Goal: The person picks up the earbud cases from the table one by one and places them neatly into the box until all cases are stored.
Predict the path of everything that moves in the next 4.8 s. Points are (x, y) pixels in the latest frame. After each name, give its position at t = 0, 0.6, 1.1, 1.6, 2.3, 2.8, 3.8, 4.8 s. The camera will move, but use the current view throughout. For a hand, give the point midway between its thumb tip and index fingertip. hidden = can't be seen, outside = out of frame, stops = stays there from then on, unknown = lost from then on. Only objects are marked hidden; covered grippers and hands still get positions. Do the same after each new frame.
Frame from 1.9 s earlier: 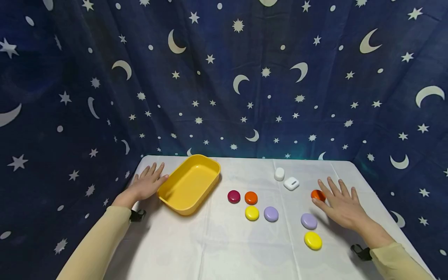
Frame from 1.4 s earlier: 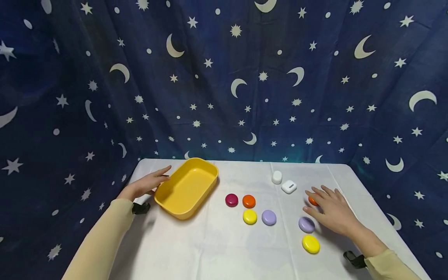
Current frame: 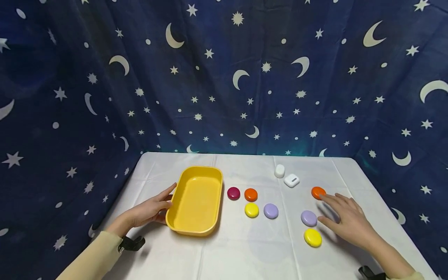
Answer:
round orange earbud case: (318, 193) (318, 193) (318, 193) (318, 193) (318, 193) (319, 194) (317, 190) (232, 175)
right hand: (322, 209) (325, 205) (325, 196) (325, 196) (323, 196) (322, 195) (319, 191) (233, 176)

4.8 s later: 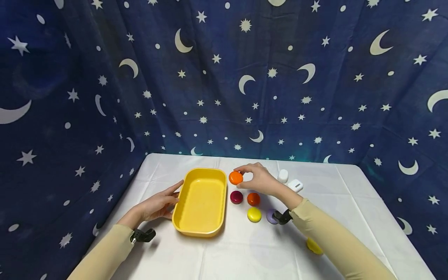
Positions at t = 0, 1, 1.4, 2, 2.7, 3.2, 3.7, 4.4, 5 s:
round orange earbud case: (236, 178) (206, 199) stops
right hand: (237, 180) (206, 200) (210, 194) (240, 182) (282, 193) (304, 202) (312, 214) (315, 225) (314, 227)

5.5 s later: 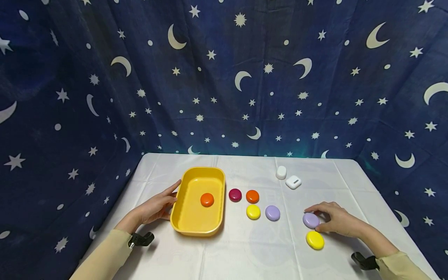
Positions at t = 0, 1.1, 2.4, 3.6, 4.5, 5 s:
round lavender earbud case: (311, 220) (304, 208) (221, 184) (194, 195) (191, 196) (191, 196)
right hand: (313, 224) (306, 210) (221, 186) (193, 196) (201, 192) (217, 192)

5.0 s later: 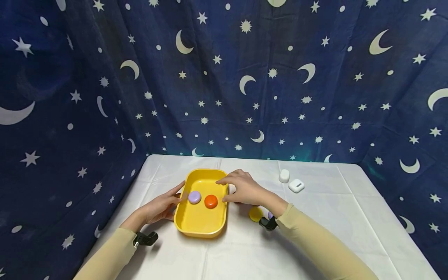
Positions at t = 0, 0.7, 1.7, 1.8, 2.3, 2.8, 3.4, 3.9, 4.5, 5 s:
round yellow earbud case: (318, 243) (318, 243) (318, 243) (318, 243) (318, 243) (318, 243) (318, 243) (318, 243) (294, 220) (252, 211)
right hand: (221, 193) (263, 197) (307, 219) (310, 222) (318, 236) (318, 247) (319, 248) (318, 248) (295, 222) (252, 214)

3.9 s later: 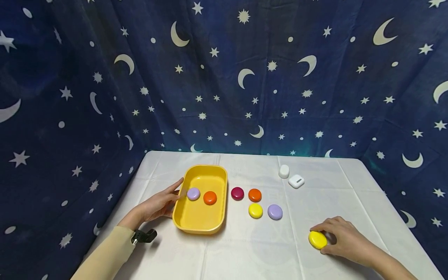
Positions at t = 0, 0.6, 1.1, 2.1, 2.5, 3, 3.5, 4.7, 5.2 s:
round yellow earbud case: (318, 240) (293, 217) (251, 209) (205, 203) (198, 204) stops
right hand: (318, 245) (294, 219) (250, 211) (204, 207) (198, 207) (198, 203) (203, 196) (261, 187) (273, 199)

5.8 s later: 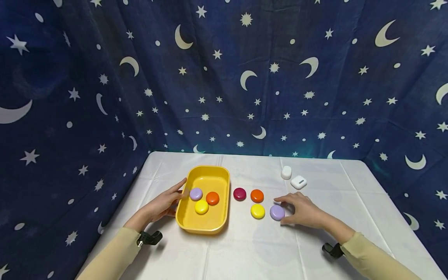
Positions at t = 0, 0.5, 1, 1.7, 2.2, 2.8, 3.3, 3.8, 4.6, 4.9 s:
round lavender earbud case: (277, 212) (277, 212) (277, 213) (275, 206) (255, 194) (228, 188) (214, 196) (214, 203) (216, 211) (216, 211)
right hand: (279, 214) (279, 215) (278, 215) (276, 209) (256, 197) (228, 191) (215, 199) (215, 206) (220, 193) (236, 184)

